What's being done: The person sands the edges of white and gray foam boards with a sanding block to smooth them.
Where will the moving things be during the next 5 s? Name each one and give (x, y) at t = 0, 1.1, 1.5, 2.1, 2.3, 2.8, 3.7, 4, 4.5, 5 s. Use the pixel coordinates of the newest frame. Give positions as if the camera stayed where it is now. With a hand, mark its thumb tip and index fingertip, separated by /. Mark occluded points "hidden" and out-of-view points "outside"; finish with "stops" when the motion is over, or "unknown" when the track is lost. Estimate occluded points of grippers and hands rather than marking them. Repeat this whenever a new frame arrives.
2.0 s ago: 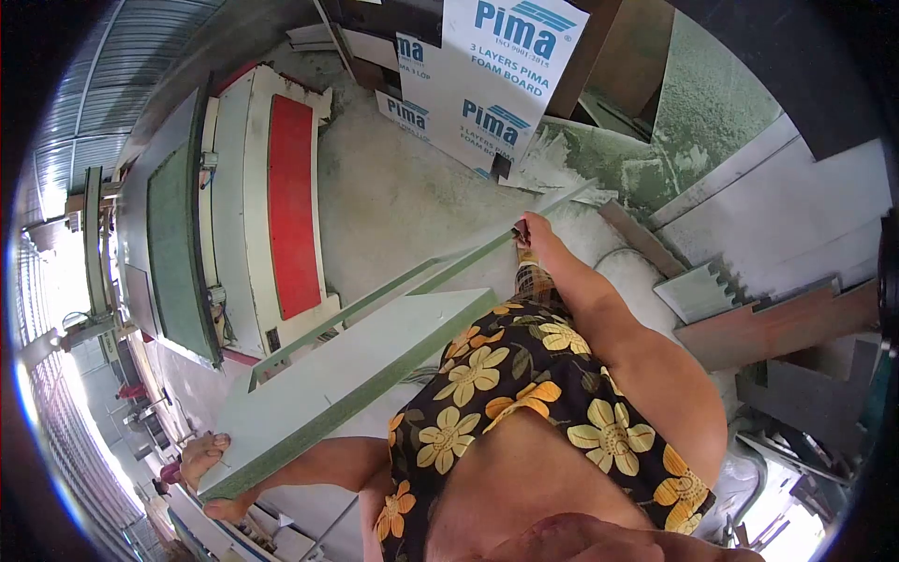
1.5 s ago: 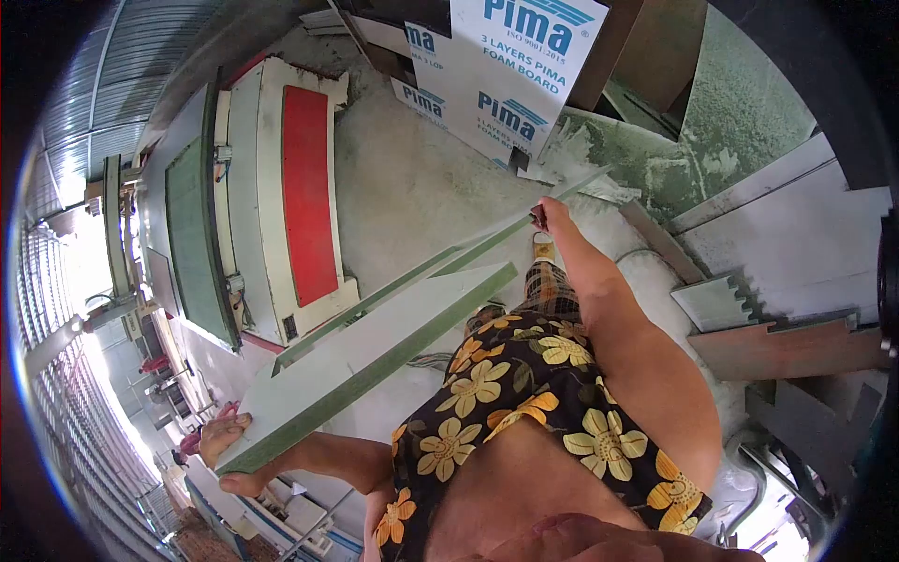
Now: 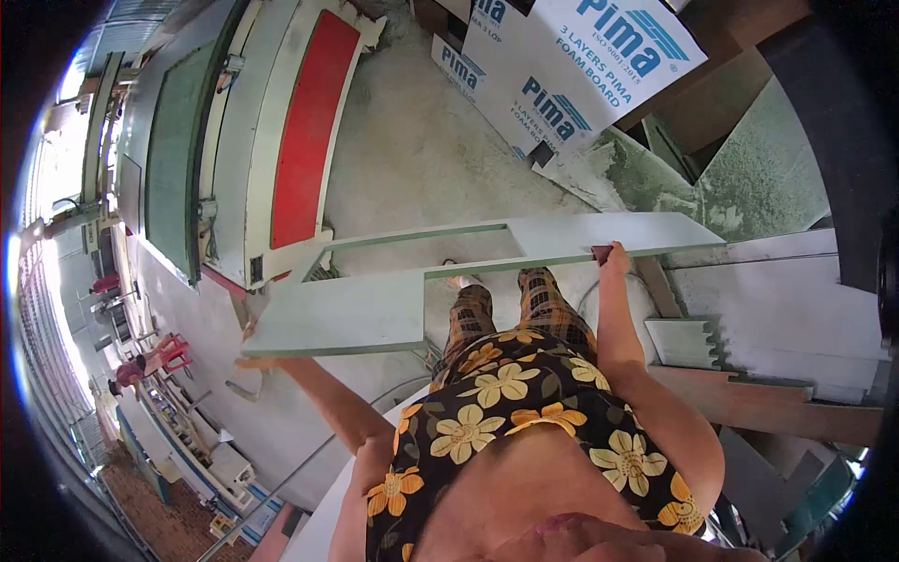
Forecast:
white board with rectangular cutout: (523, 239) (498, 136) (315, 133) (224, 262) (225, 271) (252, 244) (301, 145) (217, 215) (225, 215) (224, 224)
reddish sanding block: (601, 253) (574, 206) (352, 163) (304, 248) (305, 249) (359, 202) (405, 151) (431, 141) (178, 97) (186, 138)
left hand: (396, 442)/(387, 435) (398, 280)/(409, 276) (376, 301)/(379, 295) (196, 318)/(204, 295) (193, 318)/(201, 292) (243, 295)/(246, 284) (150, 221)/(94, 212) (152, 201)/(117, 193) (154, 199)/(118, 197) (156, 194)/(119, 193)
right hand: (614, 238)/(611, 240) (590, 166)/(610, 161) (333, 123)/(350, 127) (292, 263)/(292, 254) (295, 264)/(295, 255) (349, 220)/(343, 203) (389, 163)/(395, 150) (414, 106)/(422, 112) (158, 85)/(173, 62) (204, 144)/(153, 101)

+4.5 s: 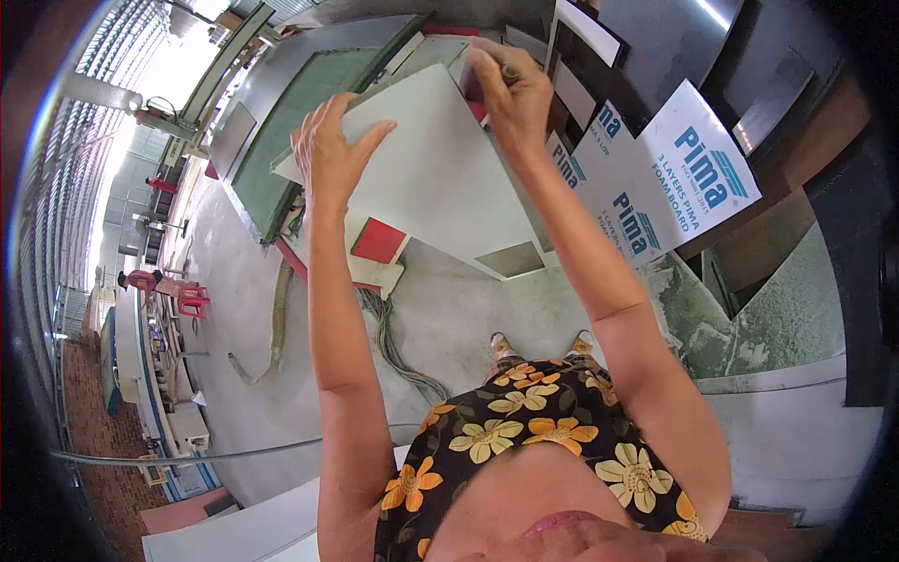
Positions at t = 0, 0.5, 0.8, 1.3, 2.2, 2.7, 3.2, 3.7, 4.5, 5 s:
white board with rectangular cutout: (438, 171) (428, 178) (441, 171) (464, 174) (416, 172) (376, 193) (369, 197) (387, 188) (363, 185) (353, 280)
reddish sanding block: (475, 77) (459, 104) (511, 184) (505, 196) (499, 80) (345, 85) (346, 89) (497, 93) (412, 164) (418, 254)
left hand: (392, 124)/(355, 100) (392, 122)/(355, 99) (394, 123)/(354, 100) (386, 116)/(352, 96) (363, 112)/(337, 88) (310, 134)/(280, 114) (314, 144)/(290, 114) (312, 151)/(303, 125) (327, 113)/(301, 112) (209, 287)/(208, 294)
right hand: (473, 60)/(479, 54) (462, 117)/(457, 65) (514, 194)/(505, 162) (507, 210)/(512, 173) (499, 93)/(475, 56) (346, 95)/(340, 91) (360, 95)/(340, 84) (502, 103)/(484, 80) (422, 181)/(406, 145) (423, 268)/(413, 249)

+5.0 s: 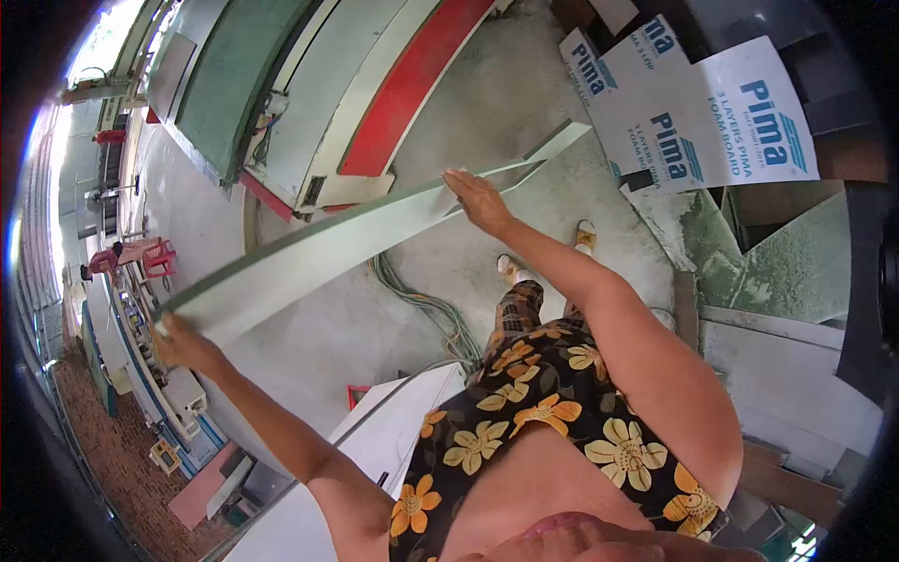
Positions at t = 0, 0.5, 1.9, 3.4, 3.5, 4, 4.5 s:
white board with rectangular cutout: (372, 232) (403, 253) (503, 130) (748, 129) (777, 160) (840, 264) (842, 319)
reddish sanding block: (454, 180) (491, 178) (716, 134) (861, 415) hidden hidden hidden
left hand: (165, 312)/(167, 315) (199, 393)/(216, 391) (805, 100)/(789, 29) unknown
right hand: (462, 198)/(448, 175) (494, 181)/(487, 174) (694, 127)/(692, 99) unknown

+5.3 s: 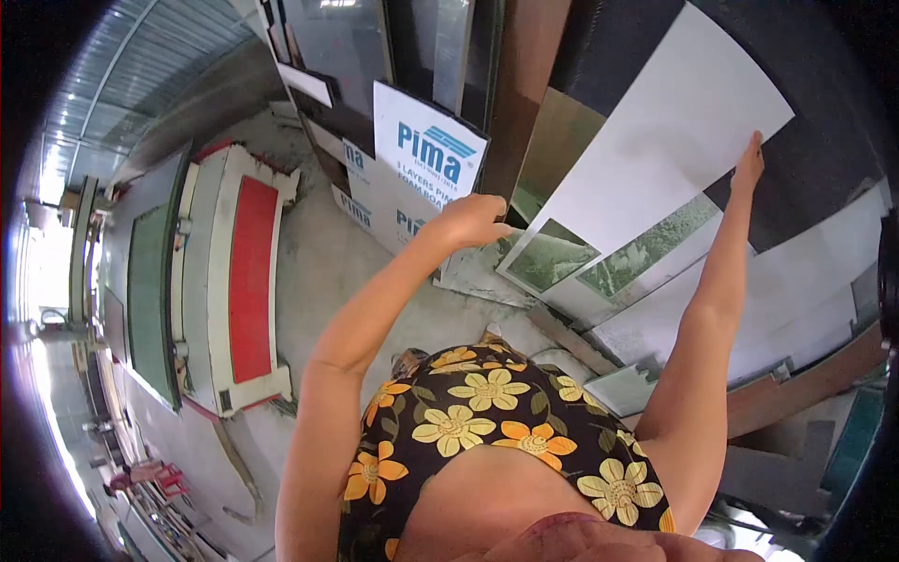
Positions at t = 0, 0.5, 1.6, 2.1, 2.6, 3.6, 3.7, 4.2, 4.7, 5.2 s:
white board with rectangular cutout: (639, 169) (616, 164) stops
Pima printed foam board: (407, 176) (407, 176) (356, 192) (328, 180) (302, 162) (281, 217) (272, 223) (246, 235) (243, 230) (251, 225)
reddish sanding block: hidden hidden (473, 130) (468, 148) (422, 172) (328, 195) (313, 187) (293, 260) (273, 230) (259, 165)
left hand: (509, 228)/(500, 212) (628, 329)/(649, 283) (342, 338)/(337, 329) (340, 266)/(342, 251) (383, 178)/(371, 163) (358, 262)/(325, 246) (352, 267)/(320, 251) (322, 266)/(305, 261) (325, 278)/(299, 261) (327, 277)/(300, 261)
right hand: (755, 132)/(749, 135) (737, 135)/(729, 143) (456, 136)/(475, 128) (452, 145)/(470, 140) (411, 186)/(424, 159) (326, 208)/(323, 196) (309, 200)/(308, 186) (293, 267)/(282, 247) (285, 228)/(269, 224) (268, 165)/(258, 165)

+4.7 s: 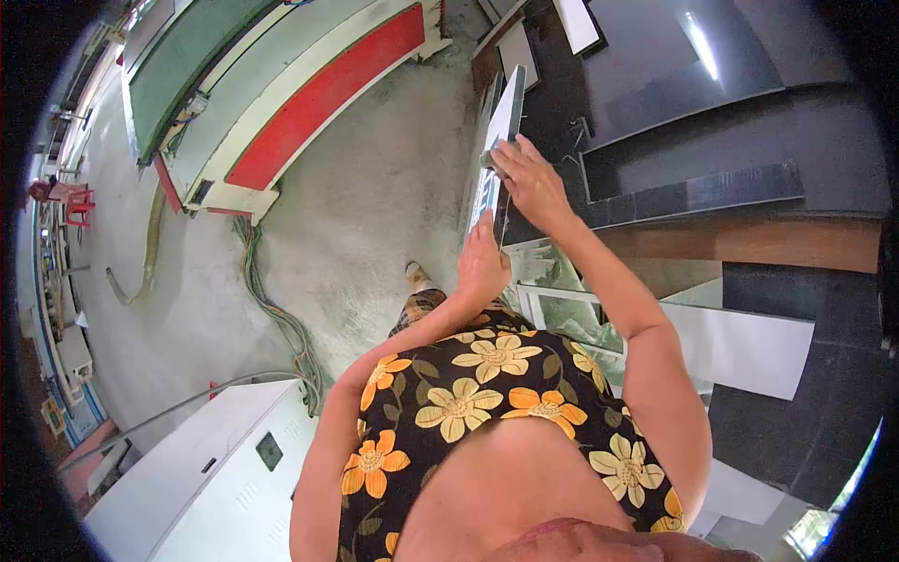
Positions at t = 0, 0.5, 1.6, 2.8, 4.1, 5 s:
Pima printed foam board: (497, 148) (507, 153) (500, 148) (510, 148) (464, 194) (443, 261)
reddish sanding block: (496, 160) (522, 67) (504, 180) (492, 168) (541, 251) (430, 221)
left hand: (498, 254)/(488, 212) (501, 256)/(491, 215) (479, 253)/(466, 211) (493, 254)/(478, 215) (456, 152)/(445, 131) (411, 318)/(395, 302)
right hand: (511, 174)/(499, 151) (530, 79)/(520, 66) (512, 202)/(501, 179) (506, 190)/(489, 171) (542, 282)/(541, 256) (445, 229)/(419, 215)

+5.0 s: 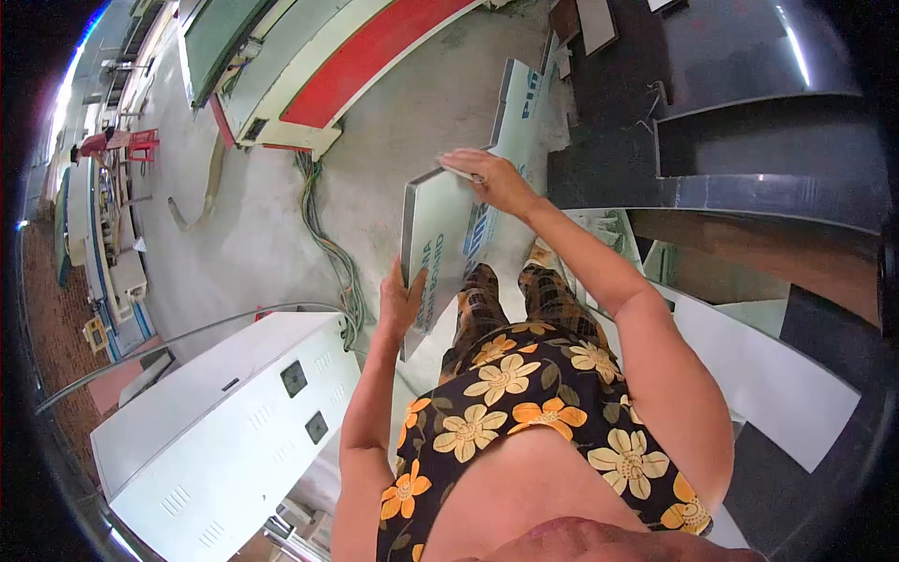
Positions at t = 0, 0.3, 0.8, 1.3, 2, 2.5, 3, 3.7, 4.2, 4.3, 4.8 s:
Pima printed foam board: (471, 214) (476, 198) (480, 184) (480, 182) (480, 186) (481, 191) (492, 176) (487, 193) (478, 183) (487, 181) (470, 179)
reddish sanding block: (458, 167) (495, 158) (517, 77) (498, 111) (502, 123) (491, 135) (532, 166) (588, 197) (578, 206) (577, 210) (578, 201)
left hand: (424, 272)/(411, 252) (427, 287)/(416, 268) (435, 274)/(424, 251) (432, 273)/(419, 247) (435, 262)/(425, 236) (441, 249)/(430, 225) (459, 205)/(444, 178) (465, 189)/(420, 176) (424, 164)/(381, 177) (437, 155)/(381, 159) (561, 205)/(558, 180)
right hand: (476, 178)/(445, 159) (500, 163)/(484, 153) (528, 88)/(513, 71) (506, 130)/(493, 119) (506, 130)/(489, 116) (493, 142)/(475, 129) (539, 174)/(531, 159) (590, 211)/(586, 192) (578, 230)/(582, 193) (573, 229)/(578, 190) (569, 225)/(581, 187)

